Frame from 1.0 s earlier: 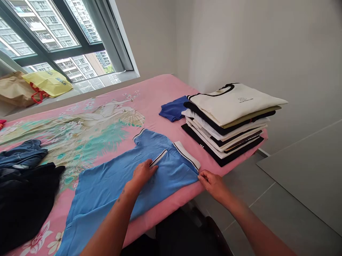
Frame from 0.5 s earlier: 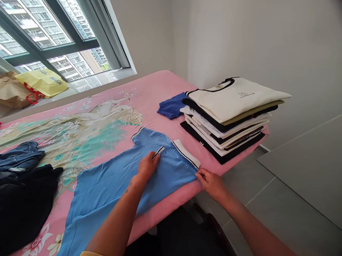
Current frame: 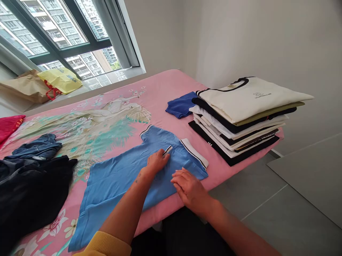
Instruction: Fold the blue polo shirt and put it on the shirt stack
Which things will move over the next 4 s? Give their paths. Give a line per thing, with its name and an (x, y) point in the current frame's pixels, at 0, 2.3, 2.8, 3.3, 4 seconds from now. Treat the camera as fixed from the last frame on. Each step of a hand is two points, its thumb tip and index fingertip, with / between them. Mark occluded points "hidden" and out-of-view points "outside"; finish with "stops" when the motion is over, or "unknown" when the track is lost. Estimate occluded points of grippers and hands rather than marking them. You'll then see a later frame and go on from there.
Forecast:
light blue polo shirt: (136, 178) (144, 185) (146, 186) (145, 186) (138, 186)
left hand: (168, 154)/(165, 154) (82, 238)/(79, 242) (77, 251)/(81, 247) (76, 249)/(82, 248) (113, 220)/(117, 203)
right hand: (178, 182)/(173, 178) (201, 182)/(203, 179) (201, 177)/(211, 186) (203, 178)/(209, 178) (156, 179)/(156, 168)

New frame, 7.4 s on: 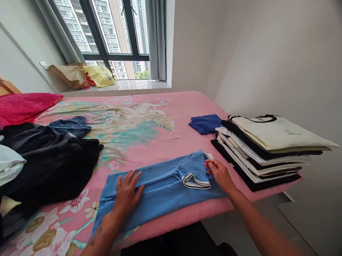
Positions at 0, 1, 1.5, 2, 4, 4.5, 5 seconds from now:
light blue polo shirt: (160, 191) (169, 184) (172, 183) (168, 185) (169, 186) (195, 176) (200, 175)
left hand: (144, 185)/(142, 173) (194, 185)/(196, 174) (203, 173)/(204, 175) (204, 184)/(208, 182) unknown
right hand: (208, 163)/(204, 162) (216, 185)/(210, 179) (220, 176)/(212, 172) (211, 166)/(208, 162) (132, 177)/(125, 171) (200, 164)/(193, 155) (220, 164)/(202, 161)

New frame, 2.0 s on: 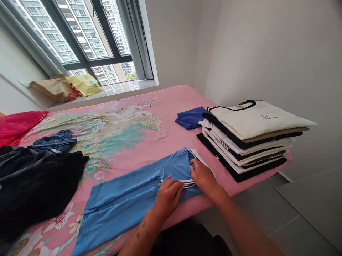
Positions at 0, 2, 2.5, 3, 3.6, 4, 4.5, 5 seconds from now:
light blue polo shirt: (145, 192) (143, 194) (175, 178) (181, 175) (174, 180) (176, 183) (168, 190) (126, 145)
right hand: (191, 165)/(189, 160) (105, 191)/(101, 184) (178, 165)/(173, 156) (198, 162)/(182, 161) (200, 176)/(193, 170) (161, 170)/(153, 166) (154, 172)/(151, 173) (149, 129)/(146, 128)

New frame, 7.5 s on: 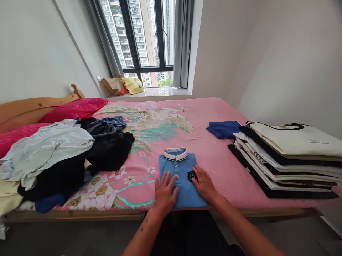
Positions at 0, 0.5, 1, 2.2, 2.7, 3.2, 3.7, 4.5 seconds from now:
light blue polo shirt: (181, 179) (180, 184) (180, 184) (179, 180) (179, 178) (184, 178) (258, 134) (305, 130)
right hand: (193, 179)/(192, 169) (211, 217)/(212, 203) (211, 248)/(208, 231) (198, 192)/(200, 194) (194, 174)/(191, 175) (201, 169)/(193, 166) (298, 116)/(283, 117) (331, 122)/(322, 120)

